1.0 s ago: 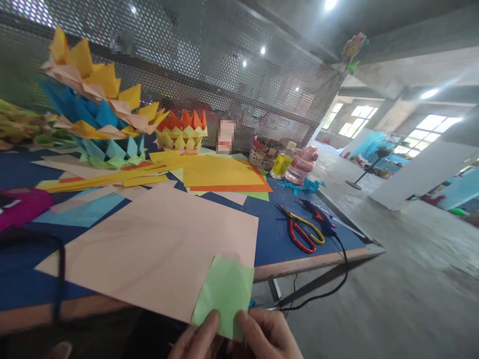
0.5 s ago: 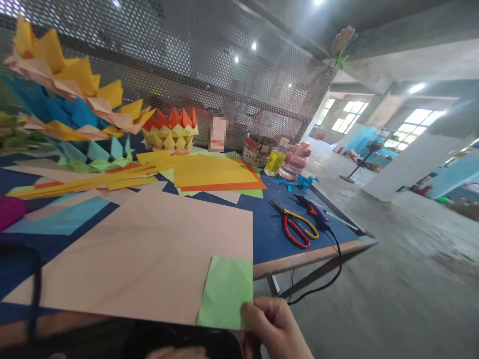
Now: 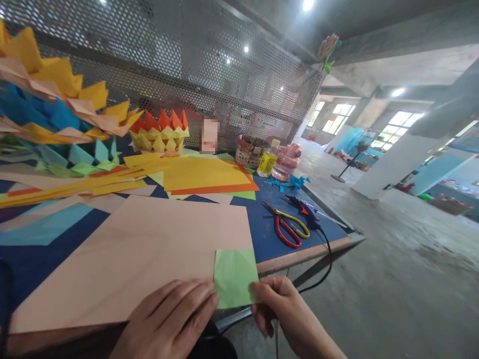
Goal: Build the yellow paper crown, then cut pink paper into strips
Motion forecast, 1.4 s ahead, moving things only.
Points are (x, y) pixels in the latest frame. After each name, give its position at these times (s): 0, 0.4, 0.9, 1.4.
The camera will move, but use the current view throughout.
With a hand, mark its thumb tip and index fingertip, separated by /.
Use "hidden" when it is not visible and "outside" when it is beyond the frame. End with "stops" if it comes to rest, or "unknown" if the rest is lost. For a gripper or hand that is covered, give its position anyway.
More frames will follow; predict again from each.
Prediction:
large pink paper sheet: (146, 259) (155, 255) stops
small green paper square: (236, 277) (242, 262) (242, 252) (242, 252)
red and yellow scissors: (287, 224) (287, 224) (284, 223) (294, 255)
left hand: (196, 313)/(225, 297) (205, 301)/(232, 279) (219, 288)/(236, 269) (219, 292)/(234, 272)
right hand: (249, 282)/(253, 313) (264, 259)/(261, 290) (292, 230)/(288, 222) (286, 257)/(284, 247)

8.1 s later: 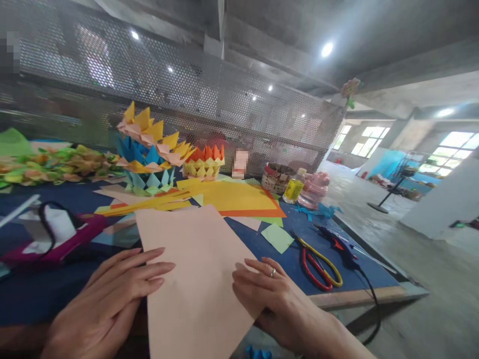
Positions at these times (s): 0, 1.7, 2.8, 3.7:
large pink paper sheet: (196, 274) (206, 256) (206, 254) (207, 289)
left hand: (142, 281)/(160, 285) (155, 270)/(147, 286) (158, 269)/(153, 272) (131, 299)/(153, 283)
right hand: (249, 305)/(230, 289) (250, 263)/(266, 279) (245, 260)/(266, 272) (263, 284)/(271, 298)

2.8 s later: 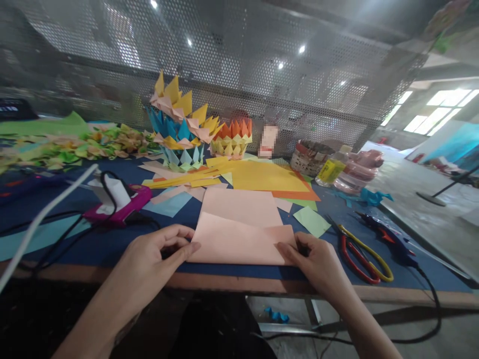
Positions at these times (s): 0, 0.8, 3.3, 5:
large pink paper sheet: (241, 231) (246, 265) (255, 251) (248, 254)
left hand: (200, 240)/(195, 241) (181, 263)/(196, 251) (222, 265)/(216, 231) unknown
right hand: (280, 242)/(303, 257) (304, 269)/(313, 285) (299, 309)/(291, 292) (319, 298)/(293, 278)

